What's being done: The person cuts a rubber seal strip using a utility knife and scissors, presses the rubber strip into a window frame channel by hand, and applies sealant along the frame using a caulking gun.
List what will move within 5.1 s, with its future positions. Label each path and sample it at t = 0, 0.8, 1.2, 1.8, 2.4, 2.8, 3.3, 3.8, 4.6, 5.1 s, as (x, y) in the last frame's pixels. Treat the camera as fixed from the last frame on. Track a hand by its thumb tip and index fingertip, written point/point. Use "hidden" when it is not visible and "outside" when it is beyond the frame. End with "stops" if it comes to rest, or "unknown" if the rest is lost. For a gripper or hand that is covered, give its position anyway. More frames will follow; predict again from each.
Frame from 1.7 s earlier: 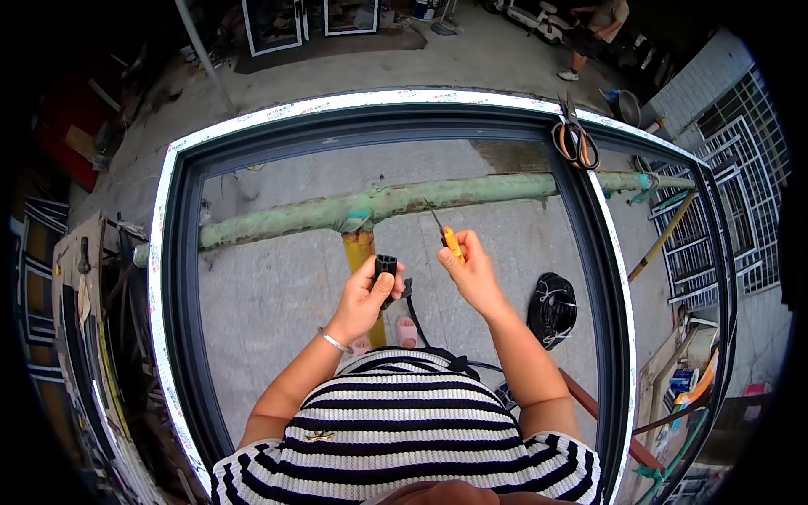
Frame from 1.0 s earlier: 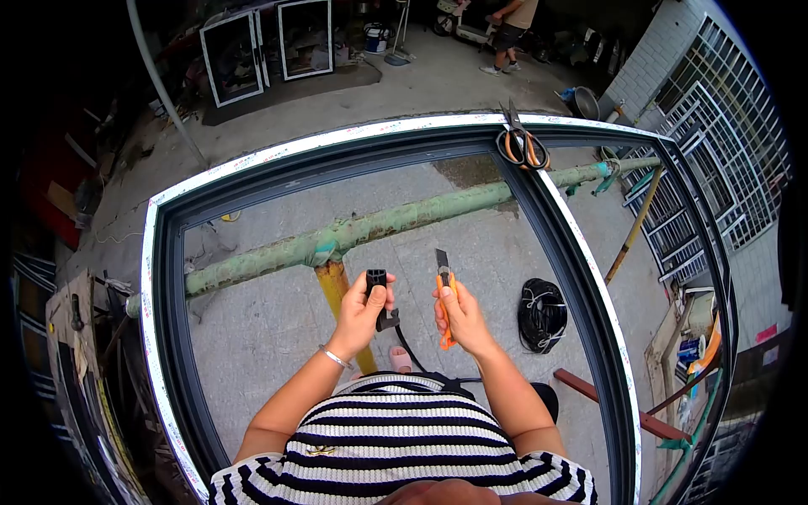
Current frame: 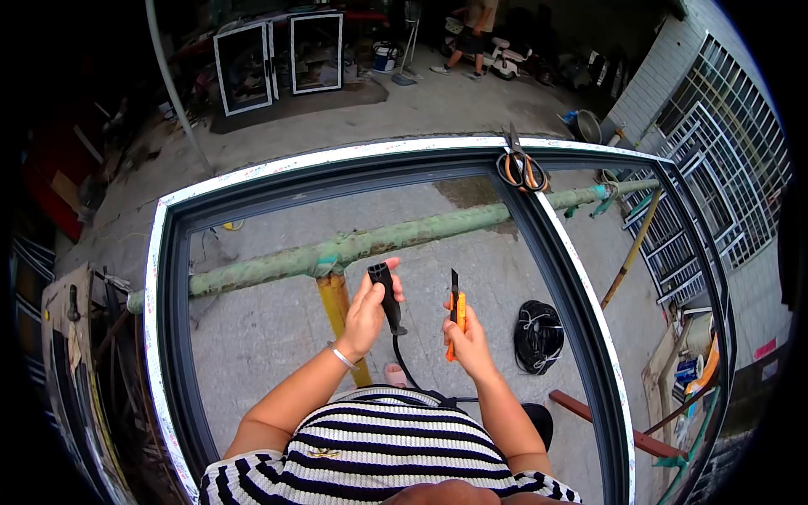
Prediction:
black rubber seal strip: (391, 311) (410, 327) (409, 324) (416, 310) (429, 299) (426, 300) (393, 313) (363, 313) stops
orange utility knife: (456, 313) (575, 304) (615, 231) (561, 145) (543, 144) stops
large black scissors: (516, 159) (516, 159) (516, 159) (516, 159) (516, 159) (516, 159) (513, 161) (530, 115) (395, 315) (393, 318)
left hand: (378, 282)/(395, 265) (406, 307)/(406, 288) (399, 305)/(396, 287) (394, 298)/(383, 283) (407, 288)/(393, 276) (405, 291)/(394, 279) (373, 297)/(368, 282) (362, 292)/(354, 264) (372, 315)/(374, 291) (371, 319)/(374, 297)
right hand: (447, 322)/(445, 311) (583, 305)/(577, 294) (624, 226)/(619, 222) (571, 140)/(569, 142) (550, 139)/(552, 148) (522, 159)/(537, 142) (513, 164)/(528, 160) (520, 125)/(527, 104) (397, 342)/(400, 303) (393, 346)/(396, 306)

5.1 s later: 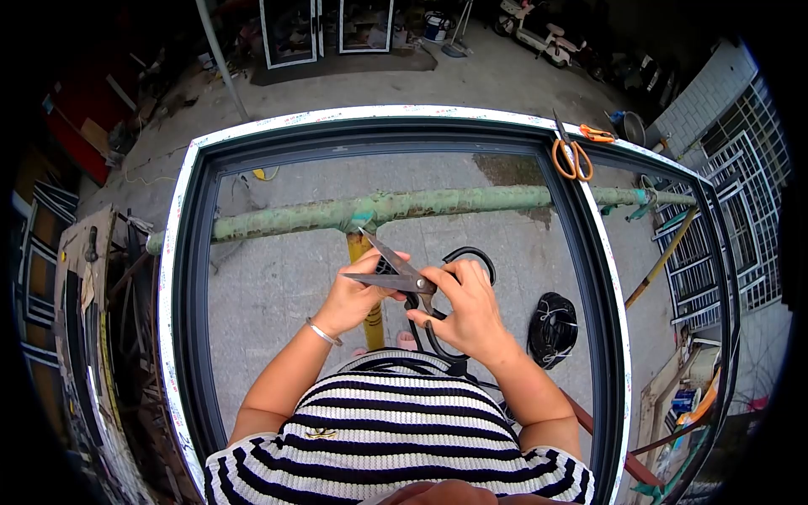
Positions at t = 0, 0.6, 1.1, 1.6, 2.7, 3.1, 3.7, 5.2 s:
black rubber seal strip: (396, 273) (409, 298) (413, 296) (408, 284) (401, 286) (409, 291) (420, 296) (440, 284)
large black scissors: (422, 285) (426, 289) (428, 285) (453, 294) (456, 292) (446, 296) (668, 198) (642, 157)
orange-handled scissors: (568, 150) (568, 150) (568, 150) (568, 150) (568, 150) (568, 150) (568, 150) (635, 160)
right hand: (418, 315)/(428, 273) (423, 312)/(433, 279) (426, 308)/(438, 278) (448, 316)/(460, 288) (451, 312)/(463, 286) (446, 318)/(458, 291) (665, 209)/(677, 193) (640, 158)/(646, 162)

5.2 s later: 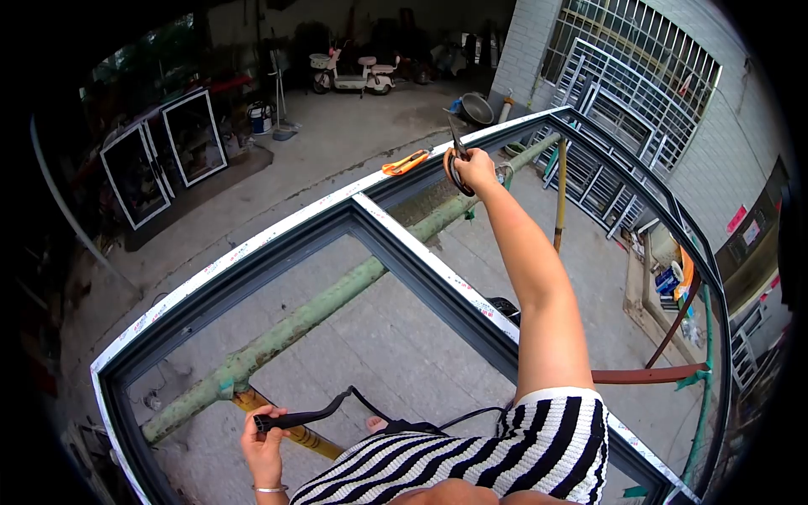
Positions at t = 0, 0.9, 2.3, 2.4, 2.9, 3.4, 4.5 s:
black rubber seal strip: (307, 417) (310, 409) (304, 411) (304, 412) (304, 412) (306, 413) (278, 408)
large black scissors: (460, 154) (444, 203) (432, 209) (432, 209) (430, 206) (428, 207) (367, 259)
orange-handled scissors: (452, 164) (436, 202) (426, 211) (425, 211) (425, 208) (422, 210) (370, 263)
left hand: (281, 424)/(272, 409) (283, 417)/(275, 405) (279, 419)/(269, 405) (279, 420)/(269, 406) (282, 421)/(270, 409) (283, 423)/(273, 411) (271, 413)/(261, 390)
right hand: (455, 160)/(466, 157) (436, 197)/(447, 201) (424, 209)/(438, 198) (424, 207)/(438, 198) (423, 196)/(437, 192) (418, 201)/(435, 194) (285, 416)/(273, 391)

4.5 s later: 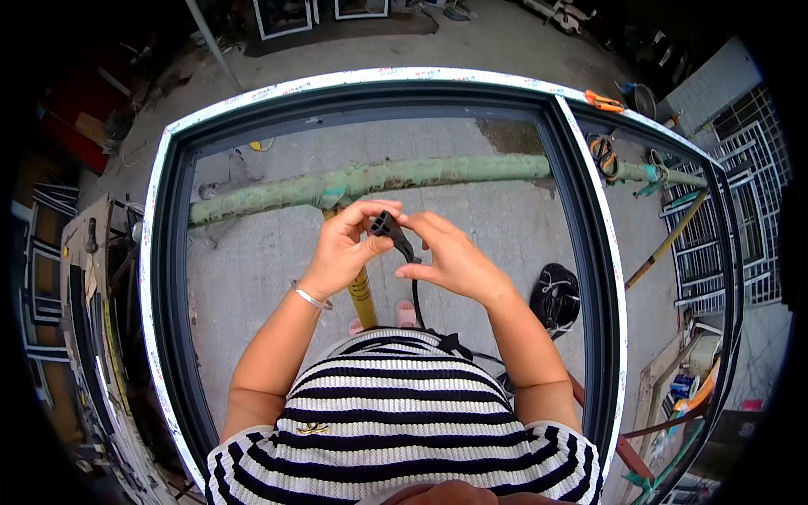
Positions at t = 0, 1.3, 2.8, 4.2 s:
black rubber seal strip: (400, 241) (470, 319) hidden (456, 228)
right hand: (399, 254)/(404, 220) (465, 368)/(447, 373) unknown

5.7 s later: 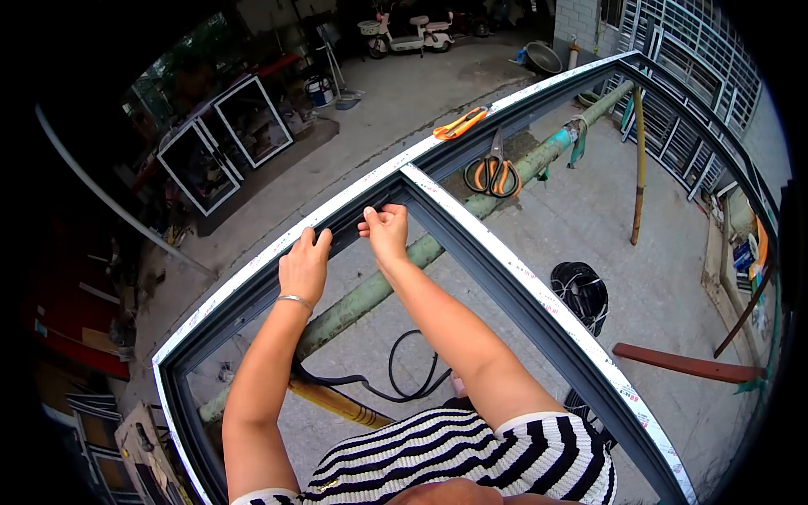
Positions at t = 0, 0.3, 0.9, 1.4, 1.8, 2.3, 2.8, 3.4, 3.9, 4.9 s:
black rubber seal strip: (343, 231) (343, 231) (347, 229) (349, 226) (350, 225) (349, 224) (348, 225) (350, 236) (320, 282) (252, 406)
left hand: (326, 248)/(324, 241) (327, 248)/(325, 242) (330, 249)/(329, 238) (331, 246)/(329, 241) (332, 245)/(329, 241) (332, 246)/(330, 236) (331, 247)/(328, 236) (336, 257)/(332, 245) (318, 308)/(306, 293) (266, 426)/(245, 413)
right hand: (367, 207)/(380, 206) (367, 207)/(379, 207) (370, 207)/(379, 206) (371, 206)/(380, 205) (370, 205)/(380, 203) (370, 206)/(378, 205) (368, 207)/(378, 206) (378, 202)/(384, 208) (375, 203)/(363, 219) (358, 217)/(355, 216)

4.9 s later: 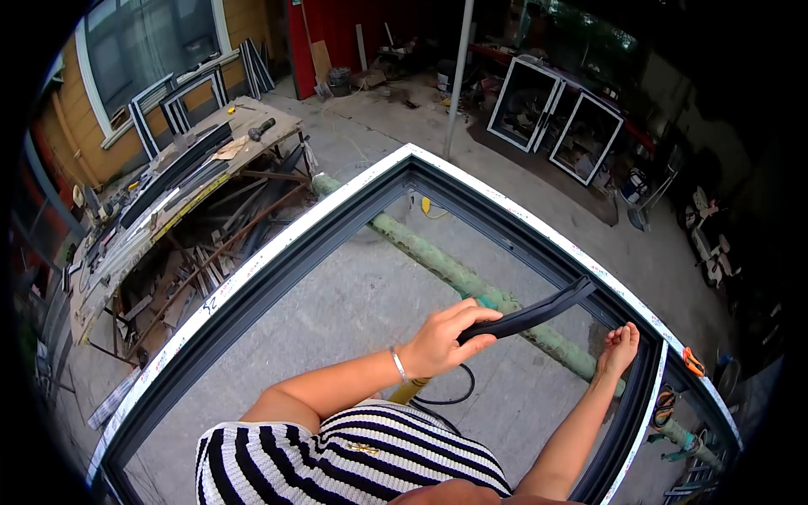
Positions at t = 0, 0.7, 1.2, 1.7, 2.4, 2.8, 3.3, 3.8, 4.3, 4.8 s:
black rubber seal strip: (515, 323) (515, 329) (511, 327) (361, 360) (338, 351) (395, 327) (494, 398) outside outside hidden
left hand: (494, 340)/(500, 314) (490, 347)/(493, 322) (488, 346)/(491, 321) (351, 390)/(343, 370) (324, 377)/(320, 356) (371, 352)/(369, 332) (467, 409)/(484, 387) outside outside unknown
right hand: (627, 324)/(627, 321) (628, 322)/(625, 320) (624, 324)/(623, 322) (531, 275)/(529, 267) (444, 318)/(442, 317) (493, 363)/(492, 363) (471, 463)/(470, 463) outside outside outside

